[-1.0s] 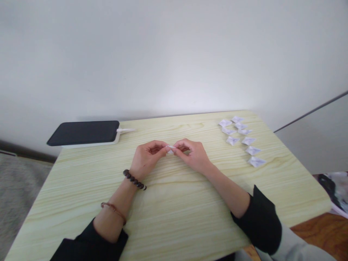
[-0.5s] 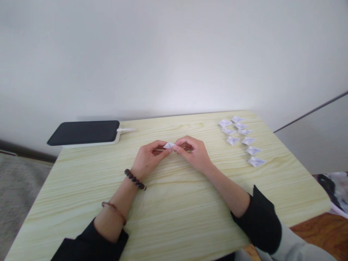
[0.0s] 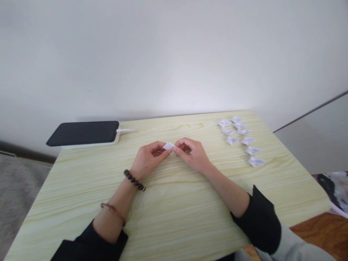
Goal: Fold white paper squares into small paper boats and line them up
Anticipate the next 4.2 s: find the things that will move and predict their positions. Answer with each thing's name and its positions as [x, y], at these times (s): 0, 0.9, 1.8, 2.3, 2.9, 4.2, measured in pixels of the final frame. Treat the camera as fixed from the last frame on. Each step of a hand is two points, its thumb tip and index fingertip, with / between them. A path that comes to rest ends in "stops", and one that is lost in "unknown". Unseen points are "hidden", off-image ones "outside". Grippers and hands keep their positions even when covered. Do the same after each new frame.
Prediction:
left hand: [173, 151]/[172, 149] [176, 152]/[171, 155] [172, 148]/[169, 148] [169, 145]/[168, 145] [170, 147]/[169, 146] [171, 148]/[169, 147]

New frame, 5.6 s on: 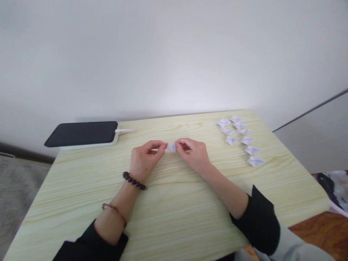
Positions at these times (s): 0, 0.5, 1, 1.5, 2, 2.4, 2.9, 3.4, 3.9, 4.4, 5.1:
left hand: [166, 146]/[167, 146] [169, 149]/[170, 147] [169, 147]/[167, 146] [162, 140]/[159, 140] [161, 140]/[159, 140] [171, 151]/[167, 143] [168, 146]/[165, 146] [169, 148]/[168, 145] [167, 149]/[169, 147] [169, 152]/[172, 149] [169, 152]/[171, 152]
right hand: [176, 146]/[172, 147] [174, 148]/[170, 149] [174, 148]/[171, 148] [179, 139]/[179, 140] [174, 147]/[173, 145] [175, 146]/[173, 146] [172, 146]/[173, 147] [174, 144]/[176, 143] [175, 150]/[172, 146] [175, 151]/[171, 150] [174, 152]/[173, 153]

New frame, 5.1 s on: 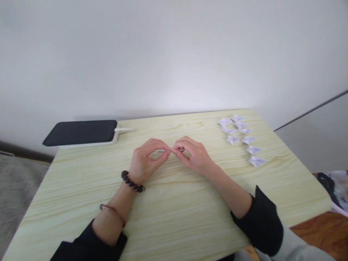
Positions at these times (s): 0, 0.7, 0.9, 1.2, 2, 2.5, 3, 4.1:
left hand: [169, 151]/[171, 151] [165, 145]/[164, 145] [170, 149]/[168, 146] [169, 149]/[170, 147] [166, 147]/[169, 145] [170, 150]/[167, 146] [168, 145]/[167, 144] [166, 148]/[167, 147]
right hand: [175, 151]/[173, 152] [178, 143]/[174, 141] [175, 146]/[172, 145] [174, 146]/[172, 146] [174, 147]/[172, 148] [173, 149]/[173, 146] [173, 147]/[173, 144] [172, 149]/[171, 151]

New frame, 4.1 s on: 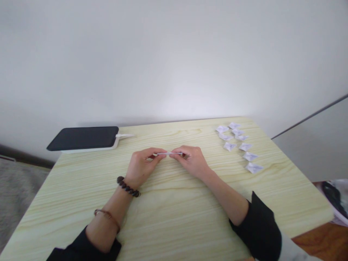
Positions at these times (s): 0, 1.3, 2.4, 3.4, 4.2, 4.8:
left hand: [165, 154]/[166, 153] [166, 155]/[169, 153] [166, 157]/[168, 158] [168, 161]/[169, 159] [167, 162]/[169, 161] [164, 157]/[165, 158]
right hand: [171, 154]/[170, 157] [174, 154]/[169, 155] [175, 158]/[172, 159] [172, 160]/[170, 158] [171, 163]/[172, 161] [172, 159]/[172, 154]

